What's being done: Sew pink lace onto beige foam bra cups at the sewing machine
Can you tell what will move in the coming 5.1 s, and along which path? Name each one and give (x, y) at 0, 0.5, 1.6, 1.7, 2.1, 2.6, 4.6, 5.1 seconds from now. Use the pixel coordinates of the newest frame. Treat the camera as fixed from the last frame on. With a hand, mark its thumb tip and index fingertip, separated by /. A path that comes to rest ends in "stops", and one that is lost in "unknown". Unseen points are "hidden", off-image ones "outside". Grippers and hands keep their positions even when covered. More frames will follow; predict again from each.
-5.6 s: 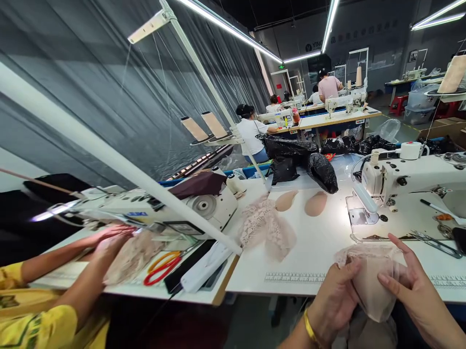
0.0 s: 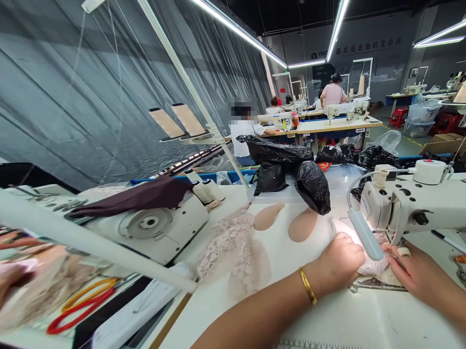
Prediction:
beige bra cup with pink lace: (368, 258) (368, 266) (369, 264) (369, 264) (369, 266) (367, 263) (351, 225) (351, 225)
beige bra cup with pink lace: (249, 269) (249, 269) (249, 269) (249, 269) (249, 269) (249, 269) (297, 306) (326, 316)
left hand: (361, 266)/(365, 264) (354, 284)/(361, 278) (350, 262)/(356, 266) (350, 262)/(355, 265) (351, 263)/(356, 265) (354, 265)/(357, 264) (282, 321)/(285, 328) (297, 289)/(300, 304)
right hand: (389, 255)/(379, 248) (383, 268)/(368, 266) (391, 260)/(367, 248) (391, 260)/(369, 249) (389, 253)/(378, 247) (392, 261)/(378, 255) (352, 345)/(343, 276) (360, 320)/(351, 314)

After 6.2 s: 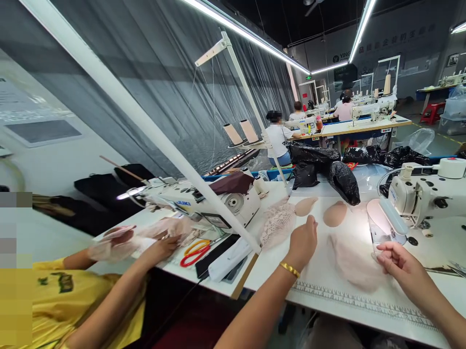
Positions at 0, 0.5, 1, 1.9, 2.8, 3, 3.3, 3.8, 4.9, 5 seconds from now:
beige bra cup with pink lace: (355, 260) (354, 257) (362, 269) (359, 237) (363, 230) (366, 225) (367, 223) (371, 230) (369, 272) (369, 280)
left hand: (316, 226)/(320, 227) (334, 210)/(336, 218) (378, 274)/(375, 241) (374, 251)/(371, 255) (381, 246)/(378, 249) (379, 240)/(380, 244) (378, 237)/(379, 241) (382, 236)/(381, 237) (357, 263)/(372, 264) (369, 267)/(370, 255)
right hand: (379, 252)/(376, 250) (380, 246)/(376, 246) (376, 262)/(371, 249) (402, 251)/(385, 250) (402, 251)/(393, 252) (403, 246)/(395, 250) (406, 247)/(396, 250) (405, 245)/(401, 252) (393, 297)/(392, 281) unknown

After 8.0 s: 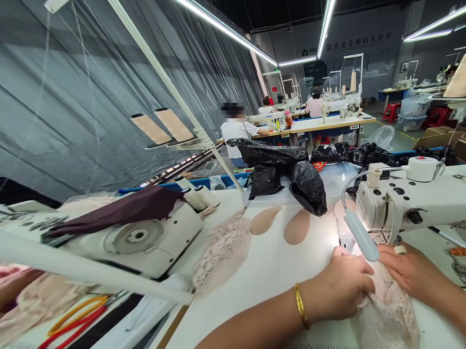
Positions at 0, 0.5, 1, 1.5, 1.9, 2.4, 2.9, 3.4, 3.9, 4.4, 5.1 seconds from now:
beige bra cup with pink lace: (384, 302) (369, 290) (366, 280) (366, 273) (361, 260) (357, 254) (357, 253) (366, 260) (362, 254) stops
left hand: (365, 300)/(375, 307) (346, 272)/(353, 278) (349, 266)/(355, 267) (350, 262)/(356, 260) (350, 266)/(349, 258) (356, 269)/(348, 265) (358, 304)/(365, 266) (342, 267)/(356, 272) (342, 256)/(356, 264) (342, 257)/(352, 262) (345, 259)/(358, 260)
right hand: (387, 261)/(372, 263) (384, 267)/(379, 278) (388, 262)/(380, 265) (393, 253)/(385, 254) (379, 280)/(368, 264) (384, 263)/(381, 269) (391, 257)/(381, 259) (390, 264)/(379, 268) (381, 261)/(366, 252) (385, 259)/(372, 252) (386, 254)/(382, 252)

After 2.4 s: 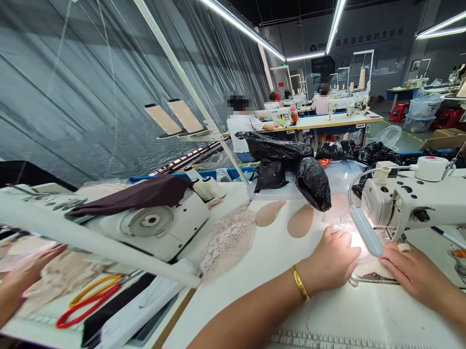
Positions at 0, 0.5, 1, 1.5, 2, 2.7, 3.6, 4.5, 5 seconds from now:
beige bra cup with pink lace: (339, 206) (339, 206) (339, 206) (339, 206) (339, 206) (339, 206) (339, 206) (339, 206) (328, 219)
beige bra cup with pink lace: (358, 250) (358, 249) (368, 256) (363, 251) (363, 251) (365, 250) (358, 241) (352, 236) (345, 218)
left hand: (357, 265)/(349, 260) (358, 298)/(366, 262) (343, 262)/(357, 268) (344, 251)/(357, 260) (344, 253)/(353, 258) (346, 255)/(359, 256) (350, 258)/(351, 259) (362, 258)/(360, 256) (319, 223)/(324, 224)
right hand: (385, 261)/(382, 266) (393, 255)/(383, 256) (392, 262)/(380, 265) (382, 259)/(368, 250) (386, 257)/(374, 250) (388, 252)/(384, 250) (386, 259)/(377, 248) (380, 258)/(370, 255) (379, 257)/(370, 248)

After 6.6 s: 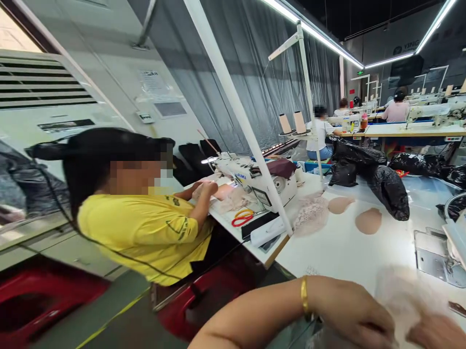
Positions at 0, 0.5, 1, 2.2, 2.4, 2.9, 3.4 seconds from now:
pink lace piece: (310, 215) (316, 206) outside (355, 273) (332, 235) (336, 241) (336, 241)
pink lace and mesh piece: hidden hidden outside (422, 302) (422, 302) (424, 304) (426, 303)
left hand: outside (326, 201)/(322, 205) outside/(440, 309) (365, 236)/(371, 230) (373, 240)/(382, 233) (411, 276)/(417, 280) (430, 275)/(426, 274)

